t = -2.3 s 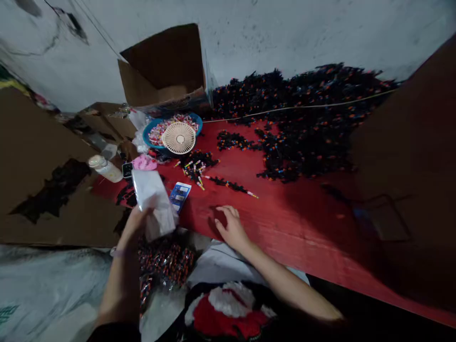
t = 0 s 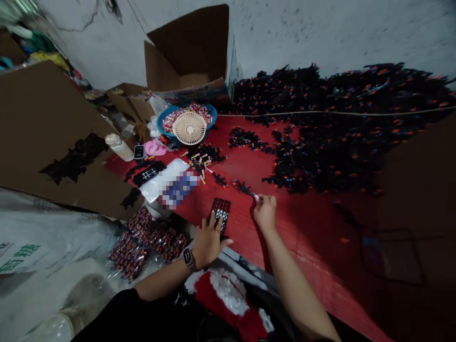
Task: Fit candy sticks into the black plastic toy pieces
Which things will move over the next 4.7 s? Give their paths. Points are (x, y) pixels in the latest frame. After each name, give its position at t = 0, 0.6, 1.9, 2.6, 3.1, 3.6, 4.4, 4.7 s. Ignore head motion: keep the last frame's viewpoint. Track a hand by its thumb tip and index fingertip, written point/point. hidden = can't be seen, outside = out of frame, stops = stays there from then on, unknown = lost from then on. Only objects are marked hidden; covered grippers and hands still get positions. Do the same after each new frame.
black plastic grid rack: (220, 216) (225, 228) (219, 216) (216, 220) (227, 223) (231, 224) (240, 221) (238, 221)
bunch of black toys with candy sticks: (204, 158) (204, 158) (204, 156) (239, 173) (257, 199) (260, 202) stops
black toy with candy stick: (244, 189) (229, 196) (215, 199) (207, 201) (210, 198) (213, 201) (218, 207) (219, 209)
left hand: (226, 234)/(224, 215) (226, 229)/(229, 217) (227, 228)/(228, 212) (218, 233)/(222, 219) (232, 230)/(230, 215) (220, 206)/(221, 202) (218, 209)/(219, 210) (215, 209)/(218, 212)
right hand: (257, 195)/(254, 196) (215, 198)/(214, 198) (185, 155)/(185, 150) (217, 175)/(213, 166) (248, 219)/(233, 209) (240, 212)/(241, 214) (221, 213)/(220, 216) (220, 214)/(220, 213)

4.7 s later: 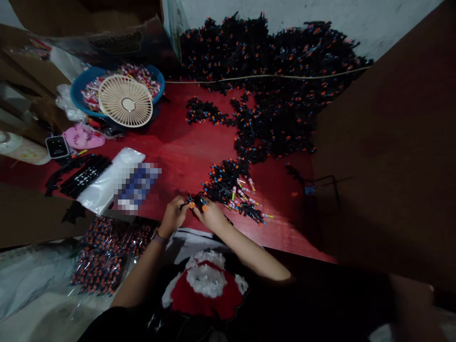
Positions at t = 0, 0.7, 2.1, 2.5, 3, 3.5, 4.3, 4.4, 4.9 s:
black toy with candy stick: (191, 202) (188, 199) (188, 199) (186, 197) (186, 196) (182, 194) (187, 197) stops
black toy with candy stick: (202, 203) (193, 202) (193, 201) (191, 199) (189, 199) (186, 198) (192, 201) (190, 201) (189, 198)
black toy with candy stick: hidden (236, 183) (204, 203) (198, 199) (199, 200) (197, 200) (202, 203) (196, 206) (196, 203)
black toy with candy stick: hidden hidden hidden hidden (253, 211) (216, 210) (209, 210) (201, 213) (200, 211)
right hand: (192, 206)/(192, 205) (233, 193)/(239, 194) (208, 212)/(202, 203) (232, 210)/(230, 202) (271, 217)/(262, 210) (203, 213)/(201, 212) (203, 215)/(199, 215) (200, 217)/(195, 218) (254, 200)/(252, 197)

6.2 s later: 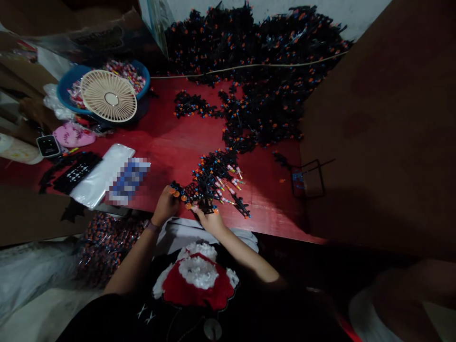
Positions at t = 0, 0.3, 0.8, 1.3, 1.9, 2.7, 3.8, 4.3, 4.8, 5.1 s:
black toy with candy stick: (206, 205) (199, 208) (194, 211) (191, 208) (188, 207) (189, 207) hidden hidden hidden (188, 202)
black toy with candy stick: hidden hidden (216, 187) (212, 209) (194, 212) (194, 212) hidden hidden hidden (193, 208)
black toy with candy stick: hidden hidden hidden hidden hidden (215, 209) (193, 221) (193, 221) (196, 213) (198, 208)
black toy with candy stick: hidden hidden hidden hidden hidden hidden hidden hidden (213, 182) (216, 207)
right hand: (193, 207)/(192, 208) (197, 210)/(192, 208) (222, 201)/(218, 196) (194, 211)/(192, 210) (197, 213)/(189, 212) (198, 213)/(198, 211) (190, 220)/(190, 219) (196, 218)/(192, 218) (214, 195)/(216, 196) (200, 211)/(204, 214)

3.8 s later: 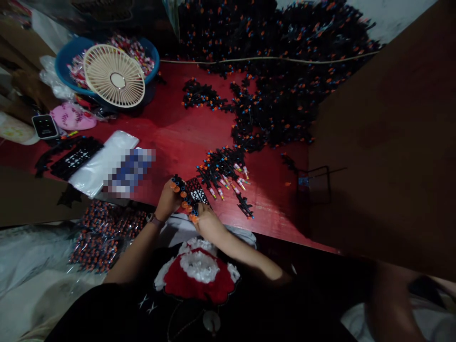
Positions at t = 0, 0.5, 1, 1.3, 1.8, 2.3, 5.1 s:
black toy with candy stick: (195, 218) (195, 218) (199, 209) (200, 205) (200, 206) (199, 208) hidden
black toy with candy stick: hidden hidden (219, 180) (220, 206) (210, 212) (204, 215) hidden
right hand: (192, 217)/(192, 215) (198, 215)/(195, 215) (219, 194)/(220, 194) (204, 208)/(207, 211) (201, 214)/(203, 211) (204, 208)/(203, 206) (209, 215)/(207, 213)

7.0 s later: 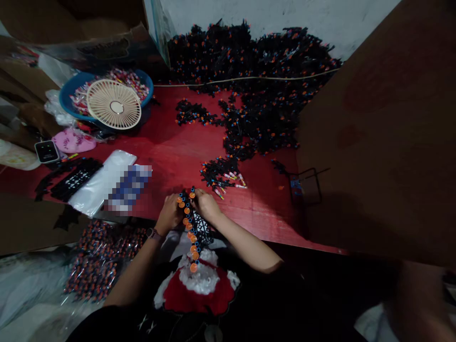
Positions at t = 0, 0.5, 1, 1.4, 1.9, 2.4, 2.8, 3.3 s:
black toy with candy stick: hidden (229, 184) (215, 208) (206, 203) (197, 199) stops
black toy with candy stick: hidden hidden hidden hidden (211, 179) (208, 197) (210, 208) (195, 208)
right hand: (191, 201)/(189, 198) (242, 195)/(237, 191) (196, 205)/(196, 204) (194, 204)/(193, 204) (213, 192)/(211, 186) (216, 201)/(216, 204) (197, 209)/(196, 208) (194, 212)/(189, 208)

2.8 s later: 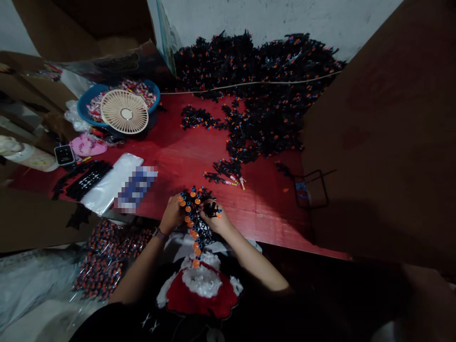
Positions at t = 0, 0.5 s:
black toy with candy stick: (212, 209) (197, 209)

